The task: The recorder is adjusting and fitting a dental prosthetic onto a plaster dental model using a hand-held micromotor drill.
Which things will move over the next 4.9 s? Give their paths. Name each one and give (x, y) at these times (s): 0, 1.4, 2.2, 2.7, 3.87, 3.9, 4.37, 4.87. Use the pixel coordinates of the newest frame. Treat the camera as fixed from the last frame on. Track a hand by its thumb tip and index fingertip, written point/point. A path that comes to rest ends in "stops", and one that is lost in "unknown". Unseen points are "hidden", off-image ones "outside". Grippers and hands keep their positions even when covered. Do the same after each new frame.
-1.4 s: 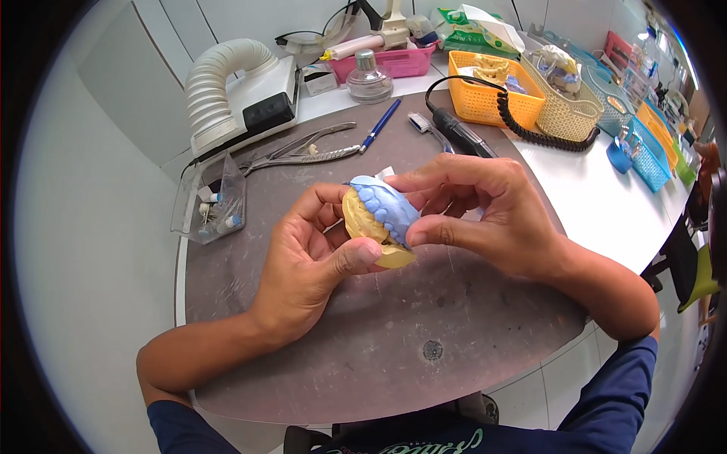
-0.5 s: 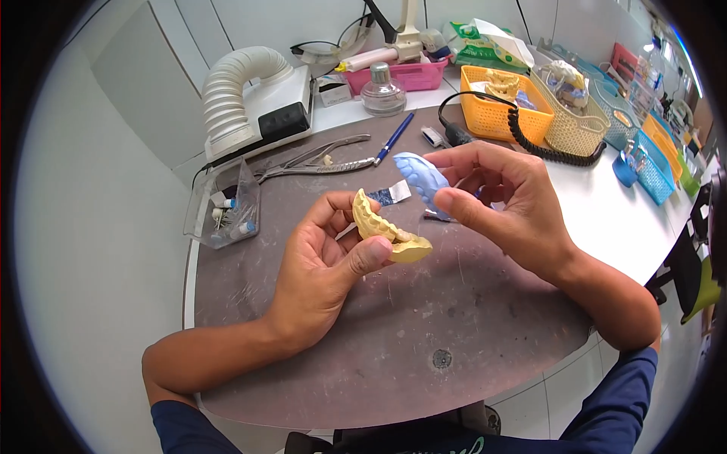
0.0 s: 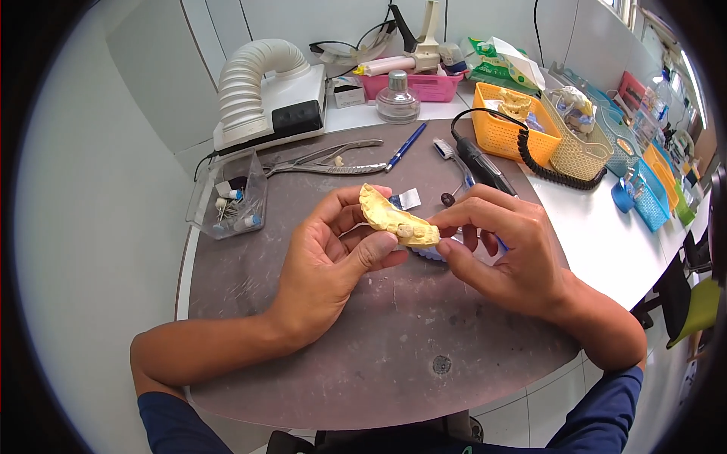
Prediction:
yellow plaster dental model: (394, 221) (376, 217) (390, 222) (406, 228) stops
blue plaster dental model: (429, 252) (429, 252) (432, 208) (427, 224) (429, 222) (429, 224) (430, 229) (423, 225)
small ivory dental crown: (406, 230) (473, 266) stops
left hand: (393, 233)/(387, 195) (377, 210)/(377, 187) (393, 234)/(395, 190) (413, 246)/(406, 204) (412, 259)/(409, 196) (412, 259)/(409, 196) (414, 262)/(411, 202) (420, 261)/(411, 200)
right hand: (448, 251)/(439, 226) (489, 238)/(491, 242) (455, 217)/(449, 187) (444, 232)/(436, 196) (446, 253)/(440, 196) (446, 255)/(440, 196) (449, 258)/(441, 200) (443, 253)/(441, 189)

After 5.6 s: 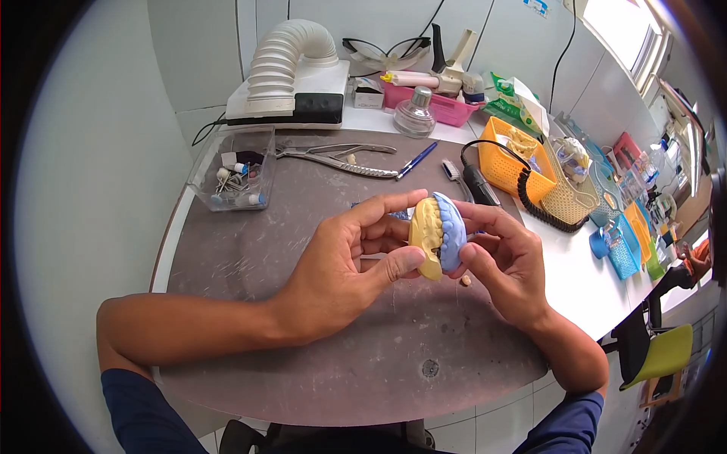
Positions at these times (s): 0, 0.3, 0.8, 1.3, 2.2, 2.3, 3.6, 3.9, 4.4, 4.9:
yellow plaster dental model: (425, 235) (421, 238) (421, 267) (432, 277) (436, 279) (436, 279) (437, 278) (436, 272) (429, 261) (438, 256)
blue plaster dental model: (450, 230) (444, 231) (432, 243) (446, 250) (447, 251) (447, 251) (442, 245) (440, 238) (431, 230) (427, 231)
left hand: (424, 254)/(425, 194) (426, 260)/(420, 199) (436, 293)/(427, 207) (420, 291)/(452, 217) (423, 291)/(450, 231) (425, 291)/(452, 230) (421, 303)/(438, 222) (420, 297)/(435, 219) (420, 275)/(435, 216) (417, 254)/(410, 222)
right hand: (461, 248)/(452, 207) (461, 249)/(456, 222) (435, 295)/(446, 226) (440, 291)/(458, 221) (441, 292)/(462, 225) (443, 294)/(462, 225) (447, 305)/(457, 219) (443, 307)/(448, 216) (447, 280)/(443, 258) (446, 267)/(435, 245)

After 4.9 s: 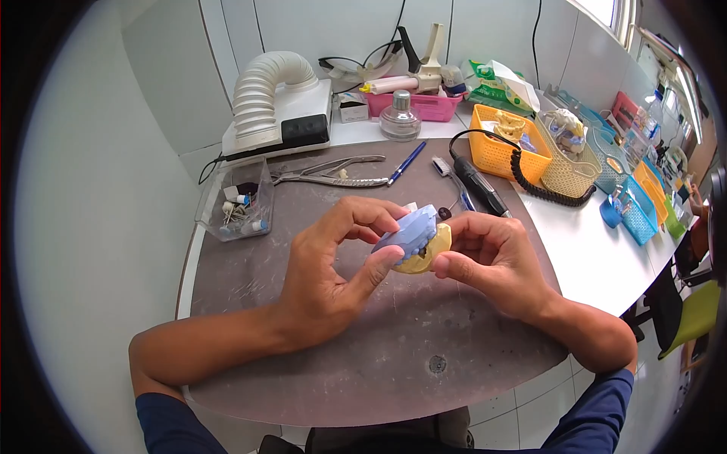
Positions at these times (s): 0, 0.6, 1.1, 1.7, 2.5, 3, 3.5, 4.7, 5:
yellow plaster dental model: (428, 253) (448, 252) (436, 283) (434, 285) (447, 249) (447, 247) (437, 248) (436, 260) (433, 254)
blue plaster dental model: (409, 232) (398, 239) (404, 249) (405, 252) (402, 237) (402, 240) (403, 241) (411, 251) (428, 227)
left hand: (403, 255)/(391, 225) (390, 237)/(396, 209) (393, 239)/(403, 218) (398, 245)/(406, 223) (391, 232)/(401, 208) (391, 230)/(402, 211) (413, 266)/(405, 217) (418, 287)/(405, 231) (419, 281)/(405, 225)
right hand: (436, 263)/(426, 243) (457, 247)/(445, 240) (441, 294)/(421, 234) (440, 300)/(416, 239) (454, 236)/(444, 208) (459, 222)/(440, 208) (449, 238)/(432, 214) (428, 276)/(420, 208) (442, 262)/(442, 201)

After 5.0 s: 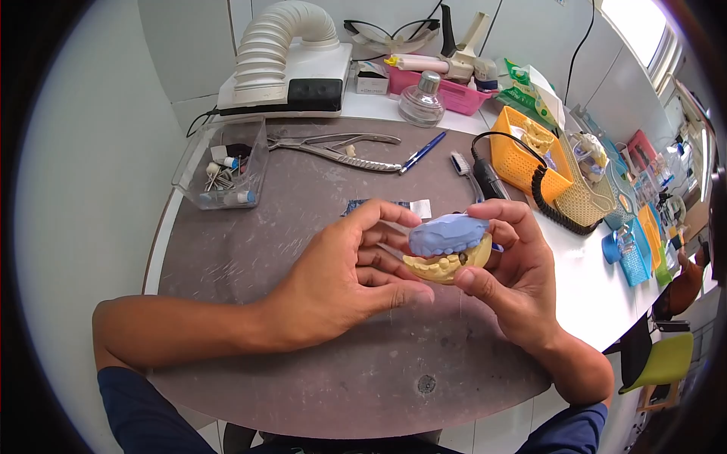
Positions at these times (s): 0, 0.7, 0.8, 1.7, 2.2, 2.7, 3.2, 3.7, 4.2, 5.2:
yellow plaster dental model: (448, 267) (421, 278) (417, 275) (417, 245) (417, 246) (419, 246) (422, 244) (423, 243) (422, 245) (414, 249)
blue plaster dental model: (448, 235) (437, 245) (435, 244) (447, 242) (446, 243) (447, 245) (451, 243) (451, 242) (450, 245) (441, 245)
left hand: (426, 294)/(417, 225) (416, 259)/(420, 222) (416, 252)/(424, 225) (418, 256)/(418, 217) (426, 261)/(419, 222) (428, 268)/(420, 227) (431, 273)/(427, 220) (425, 274)/(423, 219) (425, 268)/(423, 220) (418, 252)/(416, 215)
right hand: (456, 279)/(467, 208) (448, 284)/(467, 247) (446, 281)/(463, 234) (465, 253)/(451, 216) (453, 270)/(452, 223) (451, 278)/(455, 224) (452, 274)/(454, 223) (452, 273)/(452, 222) (454, 271)/(450, 222) (448, 270)/(444, 221)

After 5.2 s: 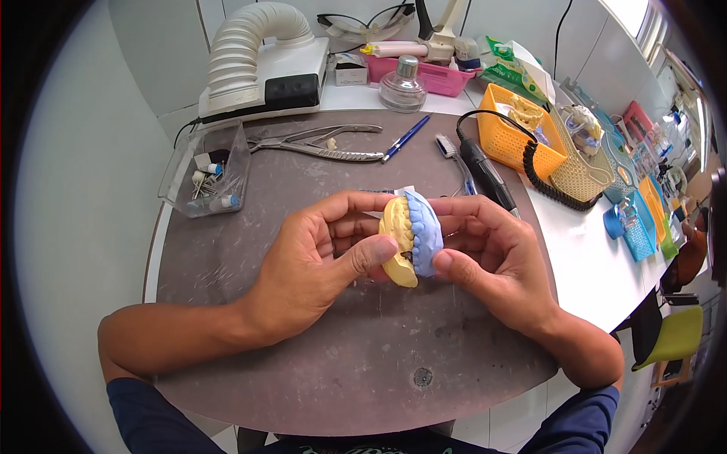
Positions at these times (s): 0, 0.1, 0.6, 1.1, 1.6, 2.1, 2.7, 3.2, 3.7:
yellow plaster dental model: (396, 238) (394, 237) (399, 246) (406, 263) (407, 268) (406, 268) (407, 269) (410, 270) (415, 257)
left hand: (398, 241)/(398, 204) (396, 238)/(395, 202) (405, 259)/(396, 222) (414, 275)/(405, 228) (411, 282)/(405, 222) (410, 285)/(405, 225) (419, 283)/(408, 234) (419, 286)/(408, 238) (416, 284)/(421, 240)
right hand: (433, 258)/(427, 207) (434, 256)/(425, 204) (443, 255)/(435, 204) (423, 296)/(431, 210) (428, 297)/(431, 214) (420, 299)/(429, 210) (428, 299)/(433, 214) (432, 298)/(437, 214) (432, 286)/(444, 204)

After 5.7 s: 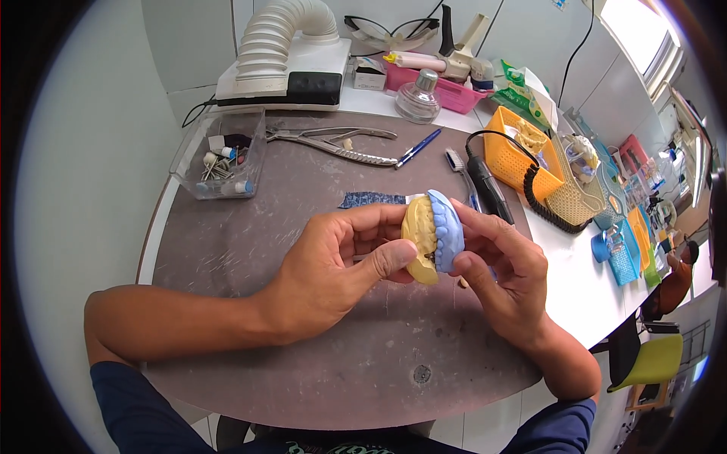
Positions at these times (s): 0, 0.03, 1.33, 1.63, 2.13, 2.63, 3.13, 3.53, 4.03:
left hand: (417, 247)/(423, 217) (417, 245)/(424, 218) (415, 248)/(411, 221) (418, 249)/(413, 221) (414, 255)/(414, 222) (420, 269)/(417, 226) (422, 280)/(425, 230) (423, 268)/(424, 226) (419, 257)/(418, 229)

